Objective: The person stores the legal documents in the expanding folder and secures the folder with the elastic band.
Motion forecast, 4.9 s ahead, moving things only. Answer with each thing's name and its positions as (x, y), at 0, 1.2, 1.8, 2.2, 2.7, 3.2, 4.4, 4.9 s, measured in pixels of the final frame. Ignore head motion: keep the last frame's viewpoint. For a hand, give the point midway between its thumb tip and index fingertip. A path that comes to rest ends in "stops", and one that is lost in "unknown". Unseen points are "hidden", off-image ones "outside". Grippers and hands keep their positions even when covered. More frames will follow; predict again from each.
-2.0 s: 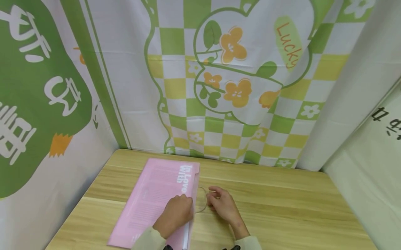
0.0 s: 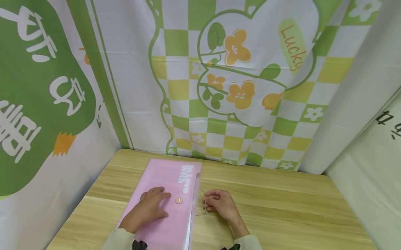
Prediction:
thin elastic band loop: (204, 205) (193, 202) (187, 201) (185, 201) (184, 201) (184, 199) (180, 198) (179, 198)
right hand: (207, 195) (194, 196) (189, 199) (188, 199) (188, 199) (188, 199) (183, 200) (182, 200)

